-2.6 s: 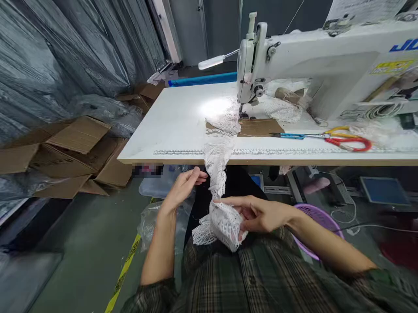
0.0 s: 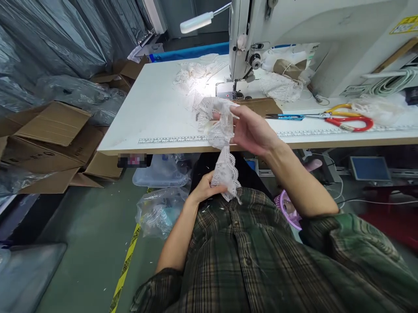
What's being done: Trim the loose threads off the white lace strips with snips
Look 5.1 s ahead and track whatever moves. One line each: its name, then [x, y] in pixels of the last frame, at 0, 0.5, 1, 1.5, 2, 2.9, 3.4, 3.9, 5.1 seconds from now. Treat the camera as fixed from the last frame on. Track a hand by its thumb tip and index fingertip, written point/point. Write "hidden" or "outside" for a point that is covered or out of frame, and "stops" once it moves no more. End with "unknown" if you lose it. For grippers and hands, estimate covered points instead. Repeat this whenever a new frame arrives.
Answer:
chain of white lace strips: [216, 126] [211, 131] [215, 139] [207, 147] [209, 148] [204, 158] [217, 154] [227, 175] [210, 172]
left hand: [229, 189]/[227, 179] [200, 148]/[218, 157] [220, 197]/[221, 204] [235, 232]/[237, 238] [218, 198]/[221, 198] [220, 185]/[225, 184] [225, 207]/[230, 208] [227, 153]/[230, 159] [200, 153]/[205, 156]
right hand: [228, 109]/[215, 114] [209, 110]/[210, 120] unknown

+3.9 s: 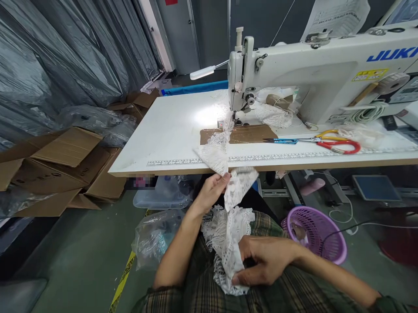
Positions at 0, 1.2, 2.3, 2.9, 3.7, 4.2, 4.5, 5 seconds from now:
chain of white lace strips: [232, 196] [215, 193] [215, 199] [214, 198] [219, 200] [220, 199] [224, 207] [218, 203]
left hand: [231, 175]/[234, 180] [205, 175]/[209, 176] [195, 183]/[204, 197] [218, 180]/[218, 181] [208, 214]/[210, 210] [227, 188]/[222, 197] [231, 238]/[215, 254] [197, 196]/[200, 195]
right hand: [235, 291]/[250, 288] [227, 277]/[209, 290] [241, 254]/[225, 264] [234, 222]/[225, 223] [226, 209]/[226, 215] [238, 276]/[233, 265] [230, 179]/[223, 185] [224, 216]/[225, 223]

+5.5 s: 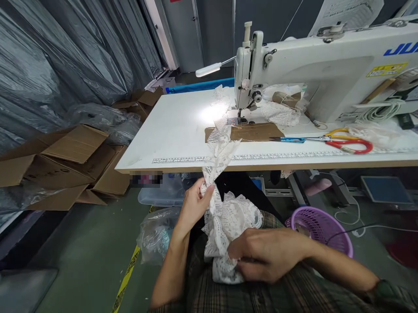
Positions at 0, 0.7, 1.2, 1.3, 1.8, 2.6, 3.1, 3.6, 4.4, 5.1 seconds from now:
chain of white lace strips: [222, 209] [234, 201] [228, 210] [228, 211] [229, 219] [230, 211] [230, 209] [228, 220] [224, 219] [222, 213]
left hand: [218, 187]/[214, 189] [240, 247]/[232, 256] [219, 173]/[232, 182] [231, 180]/[234, 186] [232, 198]/[229, 191] [252, 279]/[259, 276] [247, 249]/[252, 252] [218, 211]/[222, 211] [231, 189]/[233, 189] [205, 183]/[206, 177]
right hand: [242, 276]/[246, 280] [232, 178]/[235, 185] [247, 295]/[254, 290] [248, 293]/[254, 287] [240, 282]/[250, 276] [227, 173]/[220, 179] [231, 196]/[219, 177] [226, 196]/[221, 204] [240, 238]/[234, 238] [235, 230]/[240, 236]

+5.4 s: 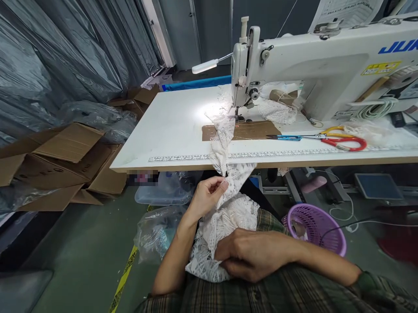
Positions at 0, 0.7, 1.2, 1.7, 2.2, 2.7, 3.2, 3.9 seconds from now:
chain of white lace strips: [225, 217] [230, 213] [231, 219] [230, 209] [224, 218] [221, 223] [227, 215] [223, 215]
left hand: [231, 184]/[231, 182] [241, 254]/[247, 256] [223, 237]/[226, 239] [238, 240]/[241, 241] [219, 176]/[209, 166] [216, 208]/[215, 225] [248, 255]/[241, 271] [222, 185]/[212, 173]
right hand: [230, 273]/[236, 278] [233, 170]/[230, 171] [255, 193]/[257, 189] [225, 165]/[231, 180] [228, 292]/[240, 293] [229, 206]/[224, 212] [226, 168]/[220, 173] [229, 281]/[219, 289]

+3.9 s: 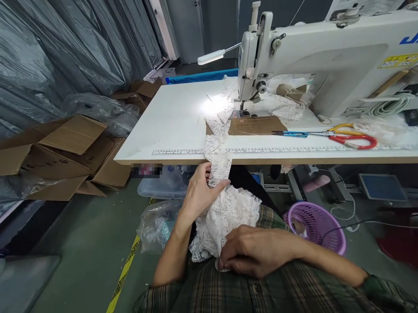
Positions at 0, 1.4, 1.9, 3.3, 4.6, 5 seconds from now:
chain of white lace strips: [225, 209] [222, 215] [224, 213] [223, 218] [225, 213] [227, 213]
left hand: [225, 179]/[215, 167] [202, 195]/[197, 190] [228, 172]/[229, 173] [215, 198]/[219, 198] [231, 247]/[214, 254] [229, 244]/[219, 250]
right hand: [230, 272]/[220, 279] [231, 199]/[237, 207] [242, 251]/[251, 255] [229, 201]/[220, 204] [228, 196]/[220, 188] [238, 186]/[238, 183]

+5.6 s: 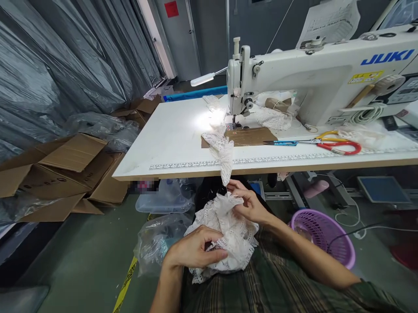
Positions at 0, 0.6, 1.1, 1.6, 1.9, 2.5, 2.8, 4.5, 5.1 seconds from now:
chain of white lace strips: [225, 226] [220, 224] [223, 229] [228, 231] [229, 227] [216, 193] [218, 216] [211, 145] [202, 160]
left hand: [231, 256]/[220, 261] [222, 184]/[213, 168] [220, 211]/[216, 220] [230, 231]/[226, 236] [227, 218]/[228, 211] [198, 150]/[190, 130] [196, 231]/[188, 194] [206, 150]/[192, 131] [205, 97]/[195, 102]
right hand: [227, 206]/[230, 207] [245, 267]/[233, 267] [243, 221]/[235, 218] [221, 184]/[224, 186] [219, 177]/[224, 177] [222, 137]/[219, 130] [255, 236]/[227, 196] [241, 152]/[235, 132] [260, 155]/[252, 147]

